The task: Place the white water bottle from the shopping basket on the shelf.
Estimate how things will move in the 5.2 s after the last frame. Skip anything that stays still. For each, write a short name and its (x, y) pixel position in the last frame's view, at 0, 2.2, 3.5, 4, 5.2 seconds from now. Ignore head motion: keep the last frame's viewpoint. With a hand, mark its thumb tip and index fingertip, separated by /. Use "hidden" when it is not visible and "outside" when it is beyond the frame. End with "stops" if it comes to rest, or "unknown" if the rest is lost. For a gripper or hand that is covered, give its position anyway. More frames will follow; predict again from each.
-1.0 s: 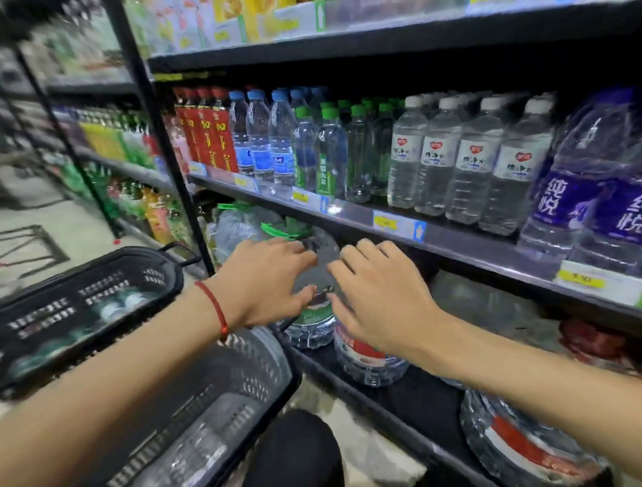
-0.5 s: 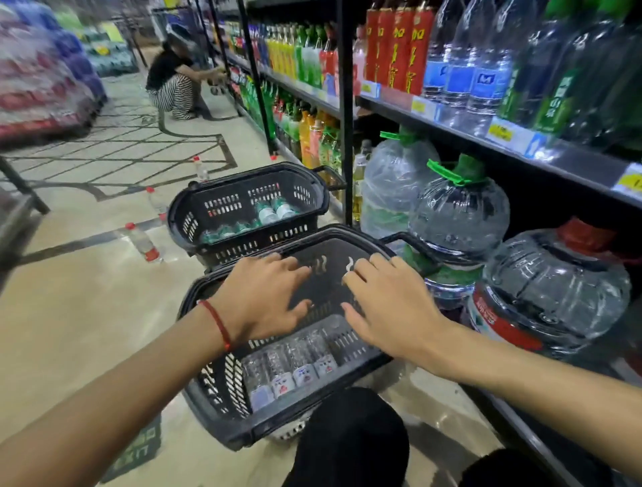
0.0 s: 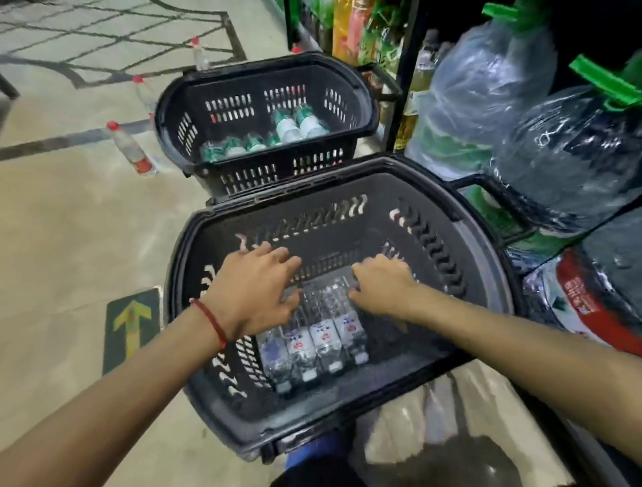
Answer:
white-capped water bottle: (347, 323) (391, 284) (568, 245) hidden hidden
white-capped water bottle: (323, 332) (332, 333) (418, 214) outside outside
left hand: (305, 289)/(290, 275) (329, 351)/(345, 322) (437, 239)/(439, 201) outside unknown
right hand: (348, 285)/(361, 276) (393, 305)/(406, 274) (532, 245)/(588, 210) unknown

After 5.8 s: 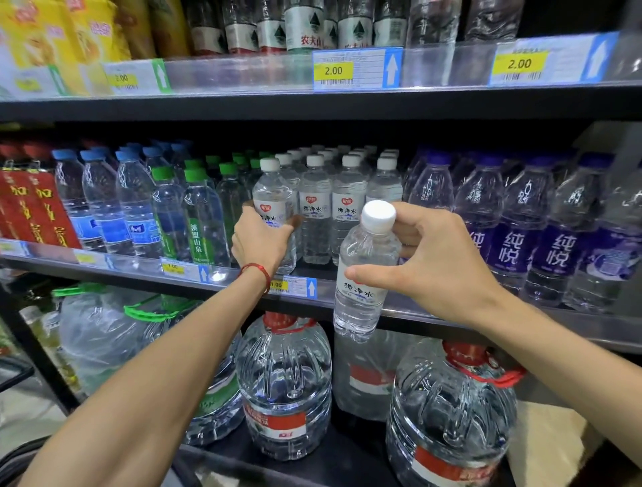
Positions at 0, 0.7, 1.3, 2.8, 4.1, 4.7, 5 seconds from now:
white-capped water bottle: (365, 269) (339, 237) (307, 221) (308, 208) stops
left hand: (304, 212)/(265, 217) (280, 280)/(262, 265) (281, 303)/(268, 287) outside outside outside outside
right hand: (350, 274)/(358, 226) (315, 252)/(333, 195) (289, 214)/(315, 202) outside/(204, 486) outside outside outside

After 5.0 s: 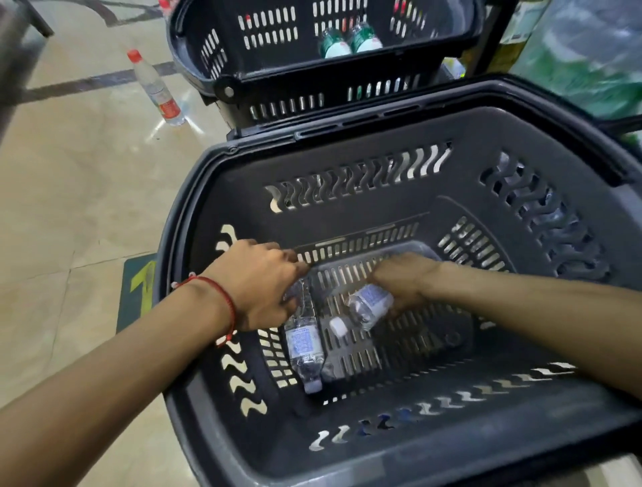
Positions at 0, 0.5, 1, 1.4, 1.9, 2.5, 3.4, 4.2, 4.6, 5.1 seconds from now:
white-capped water bottle: (369, 304) (454, 265) (453, 255) (505, 199) hidden hidden hidden hidden hidden hidden
white-capped water bottle: (303, 336) (308, 341) (303, 336) (352, 299) (551, 227) hidden hidden hidden hidden hidden
left hand: (309, 292)/(312, 268) (288, 315)/(301, 308) (285, 326)/(309, 328) (368, 326)/(359, 294) (598, 226)/(544, 208) unknown
right hand: (386, 312)/(379, 291) (411, 274)/(446, 276) (414, 267)/(450, 260) (455, 200)/(469, 211) outside unknown

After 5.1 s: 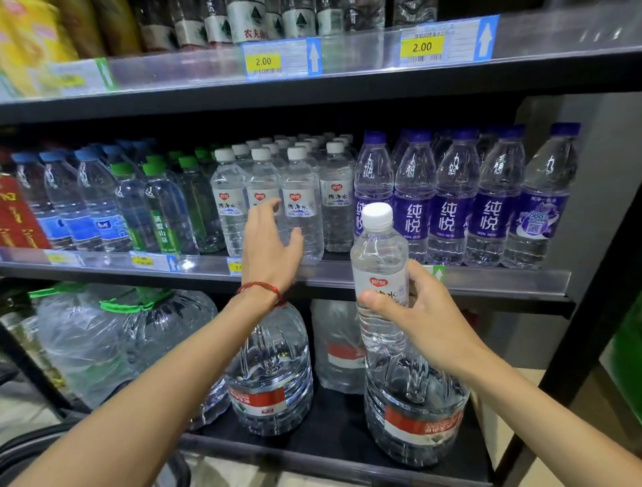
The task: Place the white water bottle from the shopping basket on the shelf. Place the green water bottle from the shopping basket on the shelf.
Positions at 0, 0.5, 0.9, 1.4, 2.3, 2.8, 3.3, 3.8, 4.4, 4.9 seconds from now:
white-capped water bottle: (381, 279) (344, 221) (332, 197) (331, 218) (335, 205) stops
left hand: (299, 225)/(282, 201) (293, 297)/(280, 281) (296, 306)/(288, 292) (298, 314)/(295, 295) (314, 318)/(312, 296) (305, 317)/(314, 283) (251, 277)/(256, 258) (3, 102)/(34, 109) unknown
right hand: (362, 295)/(371, 265) (325, 234)/(341, 206) (312, 217)/(332, 184) (319, 239)/(335, 202) (333, 219)/(349, 200) (345, 240)/(341, 228) (285, 284)/(302, 270) (135, 109)/(195, 125) unknown

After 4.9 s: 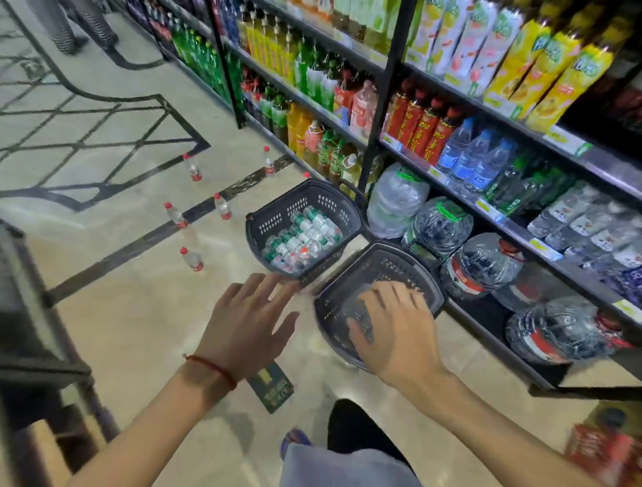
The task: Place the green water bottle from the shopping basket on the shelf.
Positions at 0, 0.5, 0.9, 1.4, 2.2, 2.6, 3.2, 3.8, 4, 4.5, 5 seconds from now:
green-capped water bottle: hidden hidden hidden hidden (312, 232) (312, 232) (306, 229) (303, 240) (305, 241) (299, 234) (309, 234)
green-capped water bottle: hidden hidden hidden hidden (322, 220) (322, 220) (322, 220) (323, 221) (324, 228) (319, 221) (297, 208)
left hand: (291, 314)/(288, 289) (237, 201)/(242, 189) (255, 139)/(262, 133) (281, 140)/(292, 138) (305, 180)/(309, 181) (304, 189)/(308, 190) (301, 195)/(304, 196) (306, 215)/(319, 212) (308, 225)/(326, 216) (307, 222)/(313, 215) (287, 214)/(295, 208)
right hand: (356, 318)/(368, 310) (296, 213)/(308, 209) (296, 165)/(309, 163) (285, 153)/(298, 161) (300, 198)/(305, 204) (307, 213)/(312, 224) (309, 220)/(303, 231) (296, 228)/(308, 240) (297, 229)/(308, 239) (293, 220)/(304, 233) (297, 220)/(311, 234)

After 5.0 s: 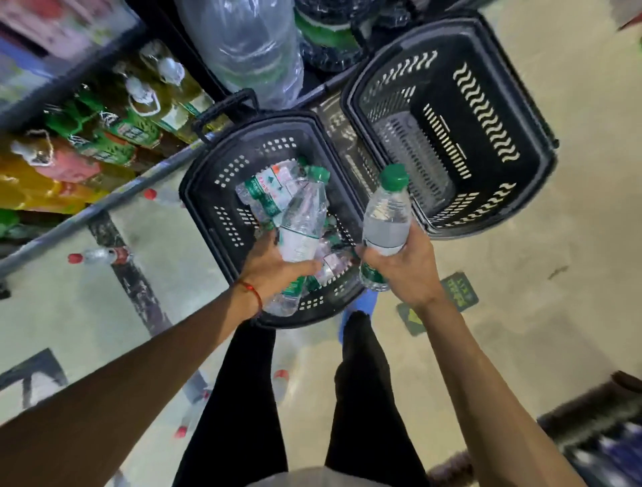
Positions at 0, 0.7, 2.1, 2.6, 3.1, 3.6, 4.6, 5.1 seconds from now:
green-capped water bottle: (385, 227) outside hidden hidden hidden hidden hidden hidden
green-capped water bottle: (299, 239) (410, 226) hidden hidden hidden hidden hidden hidden
left hand: (320, 265)/(299, 243) (508, 286)/(421, 194) unknown
right hand: (358, 250)/(379, 223) (605, 297)/(633, 263) unknown

